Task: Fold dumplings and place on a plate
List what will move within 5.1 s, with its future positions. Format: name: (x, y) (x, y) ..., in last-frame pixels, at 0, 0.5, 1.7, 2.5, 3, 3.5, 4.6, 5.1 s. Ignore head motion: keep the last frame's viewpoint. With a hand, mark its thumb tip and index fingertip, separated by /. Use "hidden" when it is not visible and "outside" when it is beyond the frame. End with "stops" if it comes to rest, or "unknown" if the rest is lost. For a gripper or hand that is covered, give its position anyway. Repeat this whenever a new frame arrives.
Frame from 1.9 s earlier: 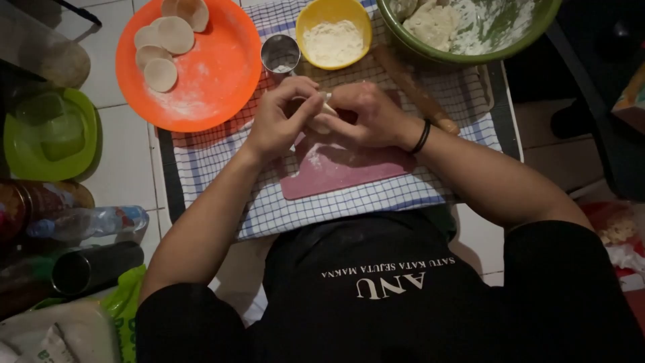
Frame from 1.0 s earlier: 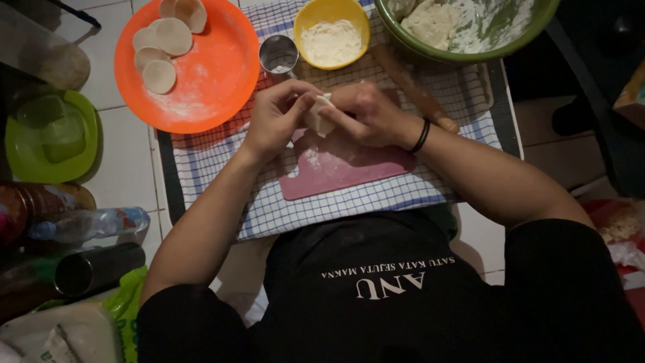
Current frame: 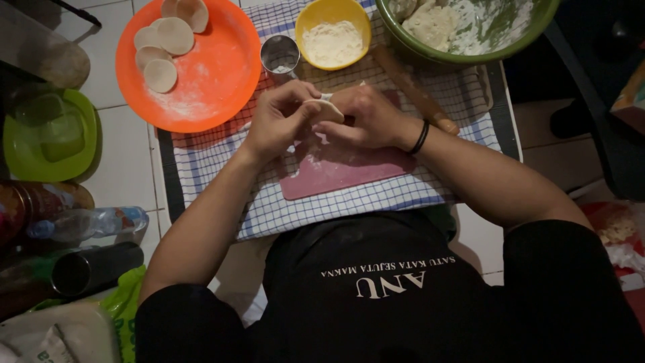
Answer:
left hand: (317, 101)/(314, 108) (323, 109)/(315, 114) (318, 94)/(316, 94) (327, 114)/(320, 109) (324, 105)/(321, 92) (317, 93)/(315, 91) (322, 107)/(318, 105) (327, 108)/(323, 101)

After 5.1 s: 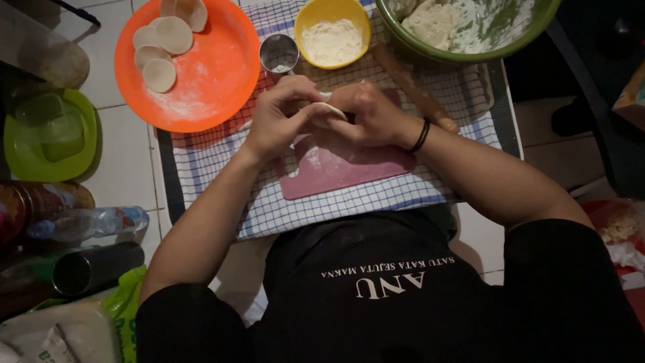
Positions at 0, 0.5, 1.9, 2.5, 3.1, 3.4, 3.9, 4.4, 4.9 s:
right hand: (324, 118)/(339, 126) (316, 121)/(334, 122) (318, 129)/(336, 131) (318, 133)/(340, 135) (325, 124)/(340, 129) (321, 122)/(341, 130) (322, 124)/(342, 130) (317, 131)/(346, 130) (321, 128)/(344, 131)

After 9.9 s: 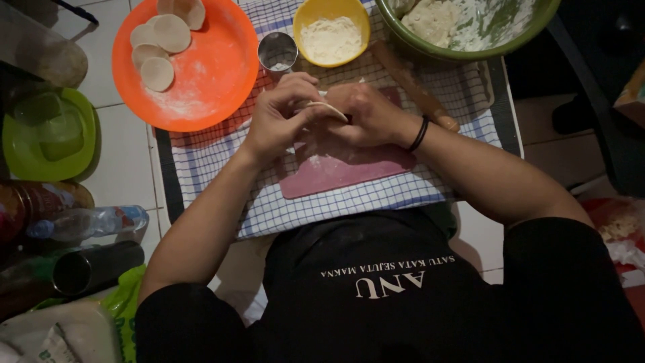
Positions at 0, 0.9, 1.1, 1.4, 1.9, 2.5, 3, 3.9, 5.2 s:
left hand: (326, 110)/(324, 103) (326, 110)/(322, 104) (329, 112)/(326, 105) (324, 107)/(319, 103) (328, 111)/(324, 106) (315, 94)/(315, 93) (323, 105)/(320, 103) (328, 112)/(325, 105) (327, 108)/(326, 100)

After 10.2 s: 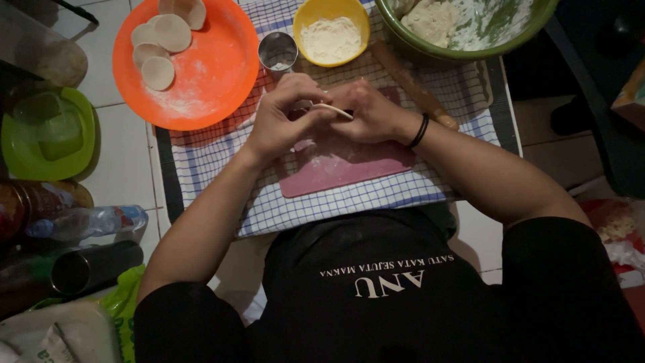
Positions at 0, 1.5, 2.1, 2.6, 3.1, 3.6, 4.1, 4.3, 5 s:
round dough wrapper: (334, 110) (324, 82) (327, 97) (324, 103) (326, 106) (322, 96) (322, 97) (329, 87) (324, 97)
left hand: (334, 115)/(330, 99) (306, 81)/(307, 83) (317, 91)/(318, 85) (323, 100)/(319, 92) (329, 110)/(324, 95) (306, 86)/(308, 84) (311, 89)/(309, 86) (306, 80)/(312, 80) (319, 90)/(320, 78)
right hand: (315, 122)/(338, 127) (316, 99)/(314, 93) (319, 110)/(338, 119) (320, 114)/(334, 120) (319, 118)/(338, 119) (320, 110)/(328, 114) (314, 108)/(327, 113) (318, 103)/(337, 106) (314, 111)/(334, 124)

